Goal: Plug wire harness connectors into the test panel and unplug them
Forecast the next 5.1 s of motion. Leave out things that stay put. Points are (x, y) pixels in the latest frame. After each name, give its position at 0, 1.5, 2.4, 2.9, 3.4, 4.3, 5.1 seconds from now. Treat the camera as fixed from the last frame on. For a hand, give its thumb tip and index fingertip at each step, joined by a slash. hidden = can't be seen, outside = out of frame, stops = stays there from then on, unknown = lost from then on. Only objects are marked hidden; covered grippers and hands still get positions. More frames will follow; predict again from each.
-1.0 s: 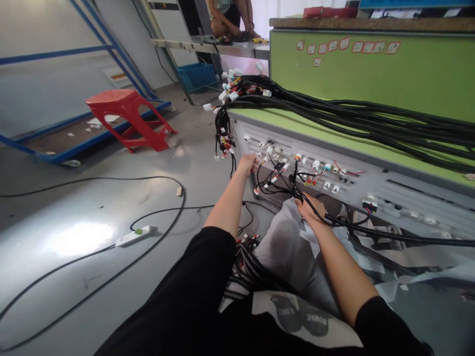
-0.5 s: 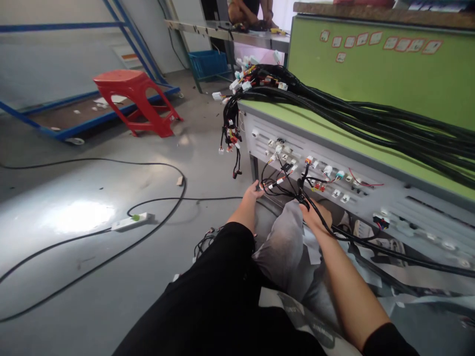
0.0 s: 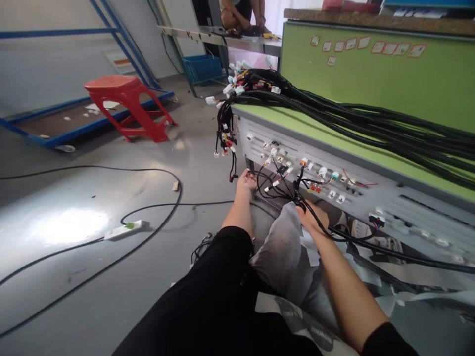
left hand: (249, 170)/(249, 172) (233, 199)/(237, 195) (279, 159)/(279, 159) (280, 158)/(278, 158) (280, 157)/(276, 155) (281, 157)/(280, 154) unknown

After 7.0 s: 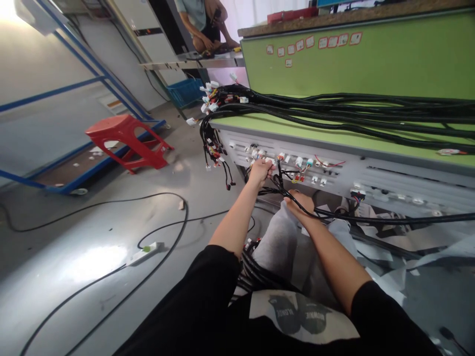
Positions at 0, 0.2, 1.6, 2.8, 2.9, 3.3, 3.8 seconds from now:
black wire harness with white connectors: (318, 217) (317, 217) (316, 216) hidden hidden (421, 279) outside
left hand: (272, 161)/(271, 165) (269, 157)/(269, 163) (273, 158)/(268, 158) (223, 215)/(223, 207) (221, 215)/(222, 207) (236, 216)/(238, 208) (269, 220)/(270, 209)

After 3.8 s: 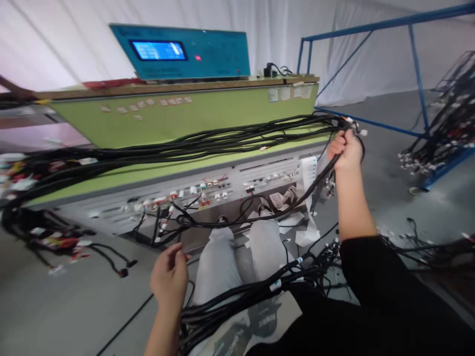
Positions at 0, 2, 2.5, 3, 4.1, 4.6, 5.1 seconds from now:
black wire harness with white connectors: (301, 201) (266, 224) (278, 226) (273, 222) (269, 222) (269, 230) (270, 222)
left hand: (180, 253)/(179, 245) (264, 235)/(270, 251) unknown
right hand: (344, 129)/(339, 136) (269, 182)/(273, 186) (260, 183)/(261, 187) (245, 185)/(246, 191) (261, 177)/(262, 180) (321, 109)/(315, 115) (351, 125)/(352, 129)

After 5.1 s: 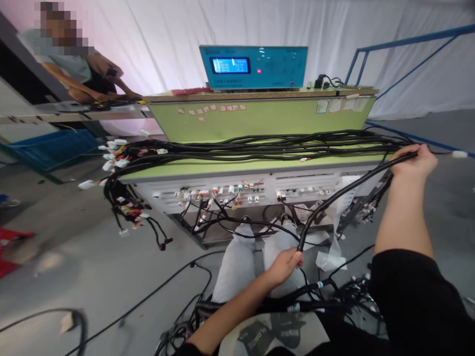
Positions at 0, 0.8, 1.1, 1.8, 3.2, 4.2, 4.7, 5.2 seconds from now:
black wire harness with white connectors: (302, 240) (321, 251) (315, 253) (296, 261) (313, 280) (286, 288) (271, 286) (265, 293)
left hand: (299, 253)/(302, 268) (293, 252)/(294, 246) unknown
right hand: (424, 148)/(426, 153) (469, 210)/(453, 212) unknown

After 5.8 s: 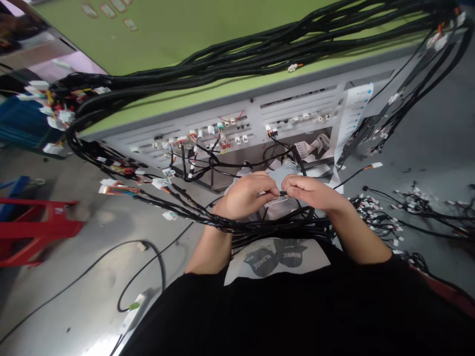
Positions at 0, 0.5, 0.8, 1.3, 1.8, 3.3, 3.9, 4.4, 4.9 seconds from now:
black wire harness with white connectors: (249, 225) (256, 208) (253, 181) (280, 173) (301, 178) (313, 161) (314, 161) (317, 161) (316, 165)
left hand: (281, 197)/(279, 200) (281, 189)/(282, 189) unknown
right hand: (287, 189)/(289, 198) (288, 178)/(287, 177) (252, 190)/(246, 166) (273, 175)/(274, 152) (293, 125)/(297, 120) (320, 122)/(322, 123) (321, 119)/(320, 122) (327, 123)/(327, 123) (328, 122)/(334, 120)

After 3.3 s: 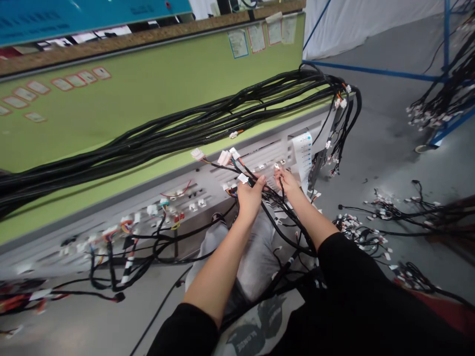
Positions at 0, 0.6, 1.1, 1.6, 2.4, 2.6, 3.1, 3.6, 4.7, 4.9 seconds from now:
black wire harness with white connectors: (281, 213) (282, 211) (285, 210) (286, 209) (286, 207) (287, 207) (288, 205) (289, 204) (289, 210) (290, 210)
right hand: (278, 168)/(280, 168) (278, 165)/(278, 168) (284, 167)/(285, 168) (285, 167)/(289, 164) (288, 167)/(283, 166) (289, 166)/(285, 164) (288, 164)/(287, 159) (259, 156)/(255, 152) (287, 144)/(286, 144) (289, 151)/(287, 154)

